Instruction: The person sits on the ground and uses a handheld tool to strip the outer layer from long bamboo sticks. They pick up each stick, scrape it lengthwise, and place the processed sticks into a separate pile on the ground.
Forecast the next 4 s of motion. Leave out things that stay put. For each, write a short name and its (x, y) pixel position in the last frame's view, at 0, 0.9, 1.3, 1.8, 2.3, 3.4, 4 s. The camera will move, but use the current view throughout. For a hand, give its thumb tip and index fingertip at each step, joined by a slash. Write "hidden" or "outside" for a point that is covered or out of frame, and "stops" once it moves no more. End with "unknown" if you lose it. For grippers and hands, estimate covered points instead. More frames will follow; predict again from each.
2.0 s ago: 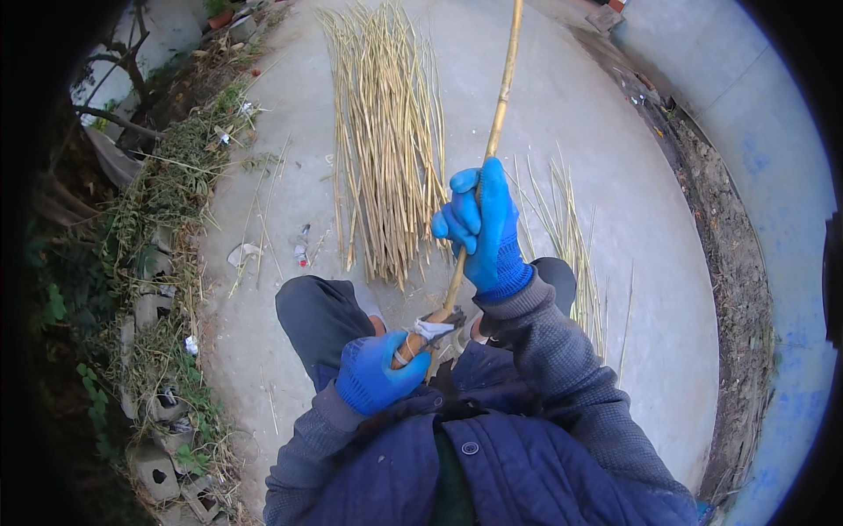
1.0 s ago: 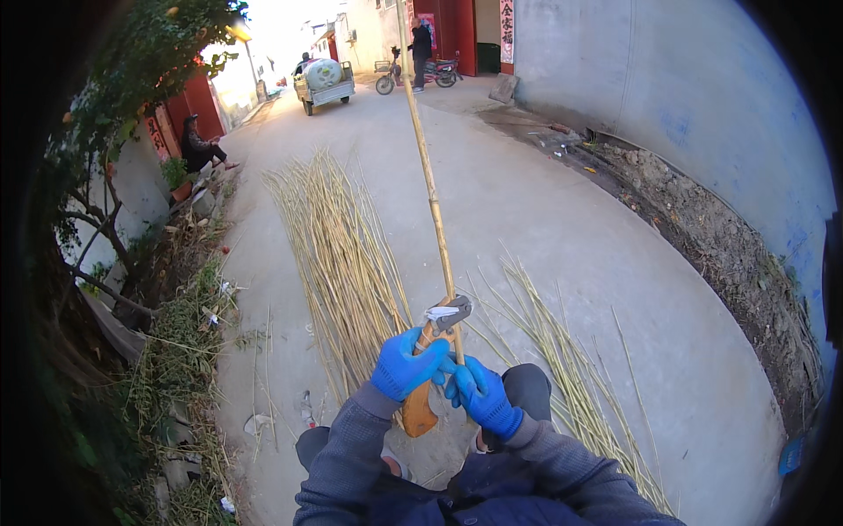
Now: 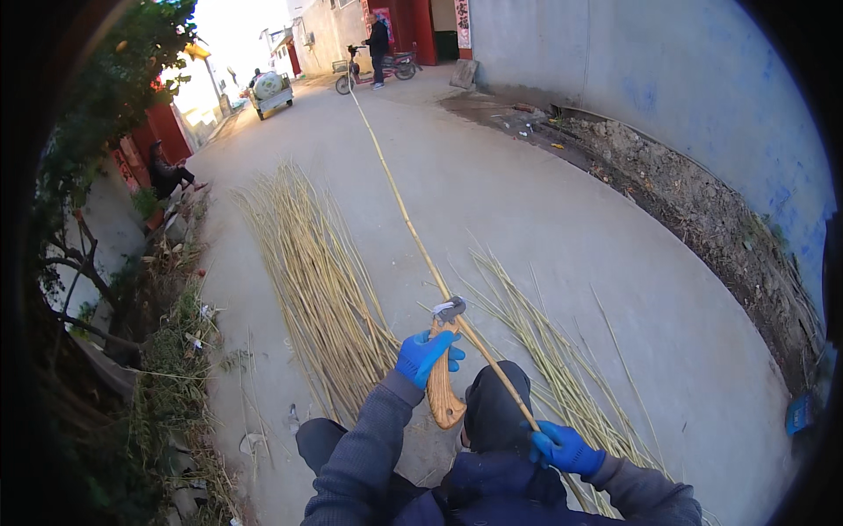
wooden-handled scraping knife: (443, 360) (377, 337) (444, 384) (390, 347) (350, 316) (474, 381) (230, 303)
long bamboo stick: (441, 287) (405, 330) (435, 329) (453, 364) (471, 396) (502, 381) (536, 399)
left hand: (445, 334)/(450, 334) (374, 313)/(380, 313) (441, 360)/(445, 355) (386, 325)/(391, 321) (343, 292)/(347, 294) (473, 353)/(477, 354) (225, 285)/(228, 284)
right hand: (536, 439)/(524, 430) (575, 470)/(570, 453) (466, 383)/(466, 387) (545, 438)/(535, 430) (574, 482)/(571, 474) (522, 414)/(515, 405) (581, 488)/(578, 476)

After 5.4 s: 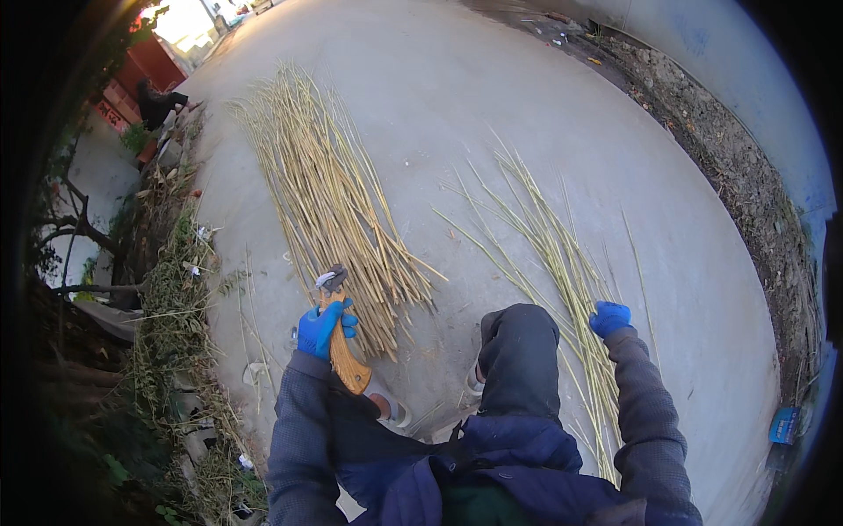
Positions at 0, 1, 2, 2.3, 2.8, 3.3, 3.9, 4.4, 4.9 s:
wooden-handled scraping knife: (337, 329) (349, 366) (328, 346) (334, 345) (336, 358) (333, 349) (370, 440) (393, 447) (382, 436)
long bamboo stick: hidden hidden (358, 214) (343, 216) (338, 205) (312, 165) (352, 203) (385, 237) (369, 263)
left hand: (337, 304)/(345, 302) (356, 342)/(363, 337) (337, 342)/(348, 345) (343, 341)/(353, 343) (339, 338)/(348, 335) (330, 326)/(340, 324) (390, 441)/(395, 431) (412, 450)/(411, 442) (405, 437)/(405, 432)
right hand: (591, 316)/(595, 314) (376, 295)/(367, 299) (413, 276)/(420, 267) (410, 272)/(415, 263) (393, 263)/(396, 258) (377, 272)/(369, 282) (372, 296)/(364, 295) (384, 314)/(379, 307) (385, 364)/(384, 356)

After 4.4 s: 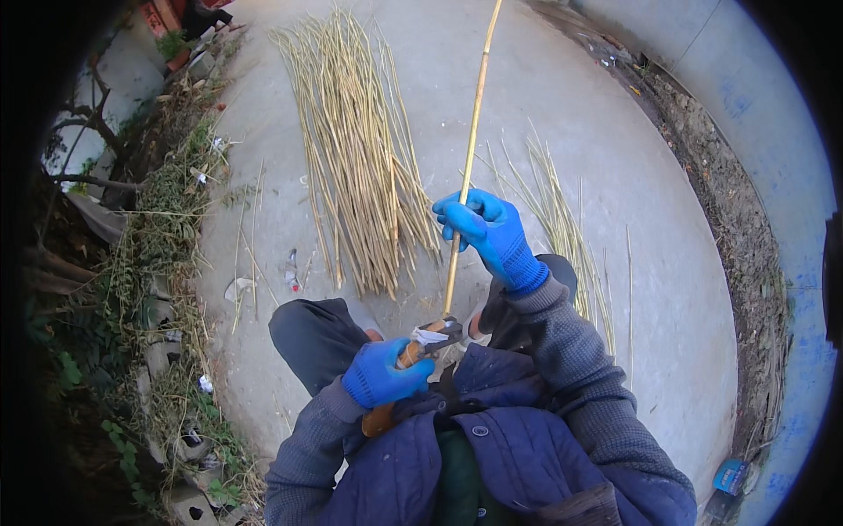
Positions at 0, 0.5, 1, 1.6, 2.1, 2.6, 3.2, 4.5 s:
wooden-handled scraping knife: (406, 362) (397, 347) (393, 344) (409, 278) (393, 239) (362, 234) (407, 267) (199, 257)
long bamboo stick: (472, 145) (444, 166) (442, 179) (407, 181) (413, 199) (412, 233) (437, 242) (537, 320)
left hand: (428, 365)/(423, 360) (424, 349)/(420, 349) (417, 347)/(413, 341) (415, 239)/(418, 242) (395, 198)/(401, 202) (354, 192)/(363, 196) (419, 232)/(423, 239) (189, 230)/(192, 226)
right hand: (452, 209)/(441, 208) (431, 263)/(427, 260) (427, 268)/(428, 270) (461, 301)/(460, 280) (520, 344)/(515, 331) (523, 368)/(527, 360) (472, 293)/(472, 288) (616, 380)/(614, 370)

